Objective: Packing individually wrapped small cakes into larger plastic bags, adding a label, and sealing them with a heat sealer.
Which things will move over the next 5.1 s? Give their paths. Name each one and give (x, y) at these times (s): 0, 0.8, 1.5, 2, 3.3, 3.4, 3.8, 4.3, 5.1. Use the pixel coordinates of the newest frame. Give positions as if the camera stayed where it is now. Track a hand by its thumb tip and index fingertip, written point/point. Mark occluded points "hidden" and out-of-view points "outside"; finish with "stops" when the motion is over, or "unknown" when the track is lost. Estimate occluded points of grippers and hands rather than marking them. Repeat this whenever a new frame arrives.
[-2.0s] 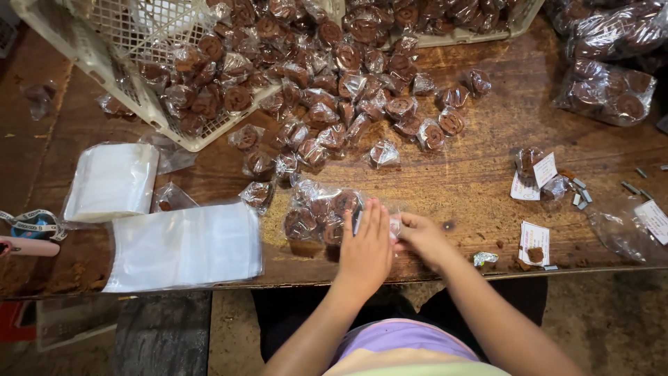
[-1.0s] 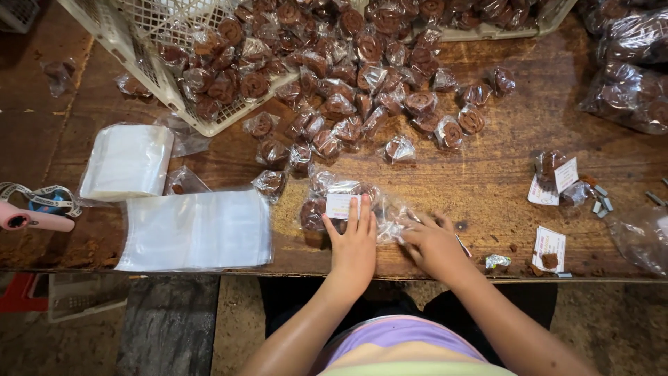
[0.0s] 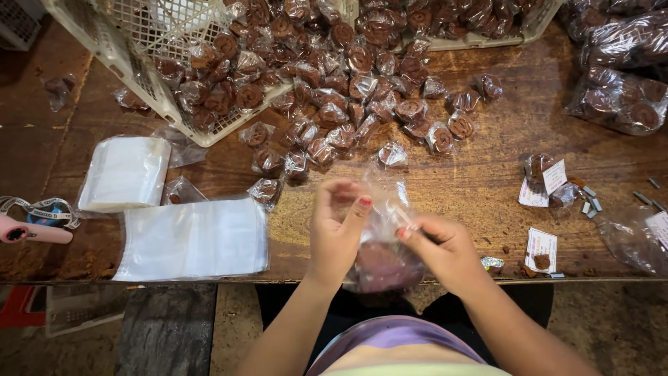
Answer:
filled clear bag of cakes: (382, 245) (401, 258) (399, 254) (391, 261) (412, 256) (411, 258) (407, 250) (414, 235) (415, 242)
small metal and pink stapler: hidden hidden (443, 227) (405, 266) (454, 247) (453, 246) (483, 232) (417, 258) (434, 255)
left hand: (363, 199)/(358, 194) (401, 262)/(395, 257) (391, 267)/(390, 239) (391, 272)/(390, 254) (420, 277)/(412, 259) (419, 276)/(413, 258) (396, 249)/(400, 240) (391, 237)/(399, 230) (402, 246)/(411, 243)
right hand: (402, 234)/(394, 234) (405, 244)/(401, 241) (437, 225)/(437, 226) (388, 261)/(397, 264) (434, 232)/(432, 254) (433, 231)/(431, 251) (485, 208)/(475, 218) (412, 265)/(418, 247) (425, 251)/(428, 244)

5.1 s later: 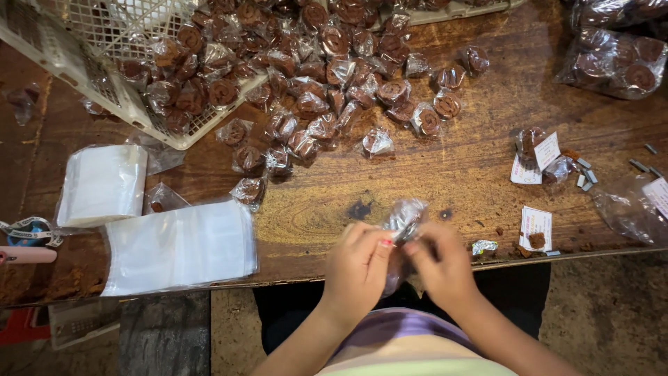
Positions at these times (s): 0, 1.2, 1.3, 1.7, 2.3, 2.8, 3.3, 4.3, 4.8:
filled clear bag of cakes: (401, 235) (395, 243) (395, 240) (392, 242) (393, 240) (408, 244) (392, 226) (384, 233) (395, 233)
small metal and pink stapler: (423, 245) (408, 241) (421, 226) (401, 251) (401, 244) (430, 200) (417, 221) (413, 236) (408, 243)
left hand: (387, 240)/(397, 236) (379, 235)/(384, 239) (379, 234)/(385, 238) (373, 237)/(377, 242) (378, 235)/(382, 241) (394, 232)/(394, 239) (381, 224)/(383, 230) (366, 228)/(372, 229) (378, 237)/(385, 239)
right hand: (413, 242)/(416, 235) (403, 247)/(403, 236) (418, 234)/(416, 228) (396, 258)/(400, 252) (397, 249)/(398, 240) (416, 207)/(421, 205) (398, 226)/(398, 220) (411, 243)/(410, 236) (393, 243)/(393, 238)

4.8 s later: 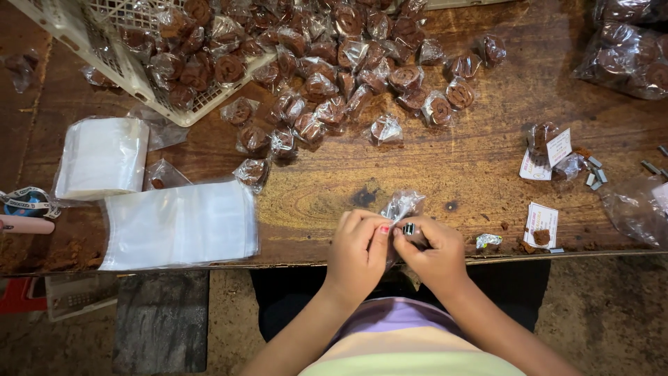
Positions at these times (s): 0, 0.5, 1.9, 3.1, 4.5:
small metal and pink stapler: (412, 232) (416, 233) (424, 223) (626, 178) (443, 222)
left hand: (383, 224)/(389, 227) (392, 228)/(396, 233) (393, 247)/(393, 246) (261, 211)/(257, 209) (228, 230)/(234, 231)
right hand: (397, 232)/(397, 227) (405, 232)/(407, 235) (422, 211)/(414, 227) (635, 123)/(618, 107) (333, 117)/(342, 97)

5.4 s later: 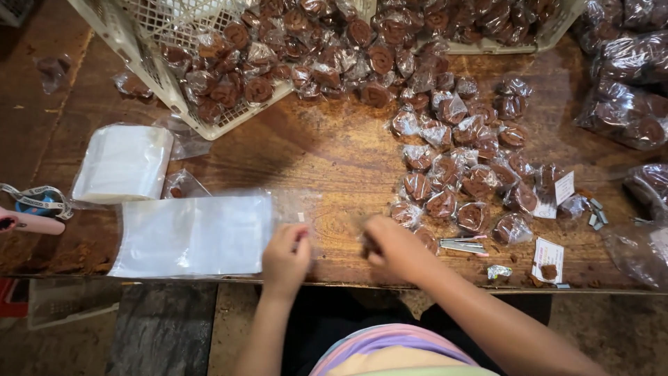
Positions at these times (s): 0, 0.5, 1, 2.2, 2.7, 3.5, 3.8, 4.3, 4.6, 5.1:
clear plastic bag: (266, 225) (296, 213) (303, 219) (331, 223) (329, 222) (352, 235) (359, 238) (323, 222) (333, 229) (337, 228)
spare clear plastic bag: (292, 214) (305, 219) (312, 218) stops
wrapped chocolate roll cake: (405, 214) (388, 221) (372, 232) hidden hidden hidden hidden hidden hidden hidden
wrapped chocolate roll cake: (425, 239) (425, 239) (425, 239) (500, 230) hidden hidden hidden hidden hidden hidden
wrapped chocolate roll cake: (472, 216) (472, 216) (472, 216) (472, 216) (470, 219) (465, 216) (462, 213) (432, 215) hidden hidden
left hand: (302, 235)/(306, 229) (337, 243)/(343, 235) (348, 254)/(350, 221) (372, 262)/(381, 231) (373, 265)/(384, 228) (375, 266)/(390, 224) (381, 263)/(390, 225) (386, 234)/(393, 218) (393, 258)/(396, 248) (383, 283)/(404, 240)
right hand: (372, 251)/(366, 234) (401, 231)/(386, 214) (381, 259)/(360, 235) (486, 239)/(491, 227) (454, 235)/(465, 212) (384, 234)/(393, 236) (454, 224)/(458, 201) (425, 234)/(414, 208) (426, 221)/(428, 194) (390, 250)/(382, 241)

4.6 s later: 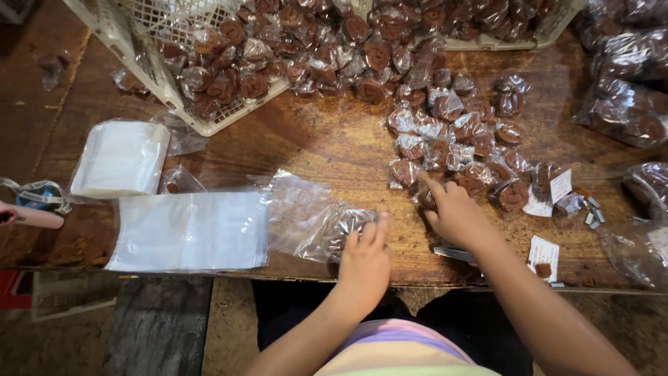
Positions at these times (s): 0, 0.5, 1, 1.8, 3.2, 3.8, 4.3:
clear plastic bag: (324, 225) (329, 223) (357, 235) (360, 236) (320, 217) (325, 221) (335, 225)
wrapped chocolate roll cake: (403, 172) (403, 172) (403, 172) (403, 172) (407, 200) (352, 233) (346, 243)
left hand: (386, 254)/(389, 244) (375, 278)/(396, 236) (355, 217)/(368, 203) (358, 229)/(359, 200) (372, 242)/(379, 231) (381, 265)/(395, 239) (351, 236)/(314, 192)
right hand: (419, 217)/(422, 191) (384, 246)/(376, 237) (356, 226)/(368, 204) (362, 256)/(359, 238) (413, 209)/(397, 195) (348, 246)/(338, 221) (370, 260)/(358, 249)

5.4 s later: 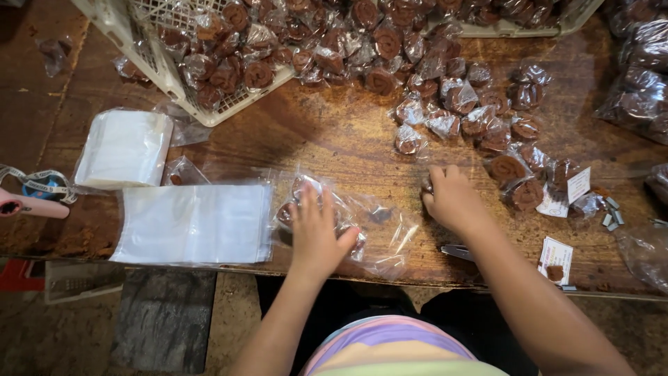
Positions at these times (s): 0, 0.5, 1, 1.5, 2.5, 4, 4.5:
wrapped chocolate roll cake: (429, 185) (432, 206) (434, 214) (437, 217) (368, 212) hidden hidden
left hand: (365, 236)/(331, 193) (400, 257)/(397, 254) (406, 274)/(401, 281) (386, 256)/(391, 239) (411, 270)/(420, 226) (379, 259)/(375, 209) (385, 255)/(383, 213)
right hand: (425, 196)/(433, 175) (429, 217)/(434, 198) (434, 226)/(430, 200) (436, 233)/(421, 213) (394, 223)/(403, 218) (373, 262)/(370, 216) (467, 250)/(457, 242)

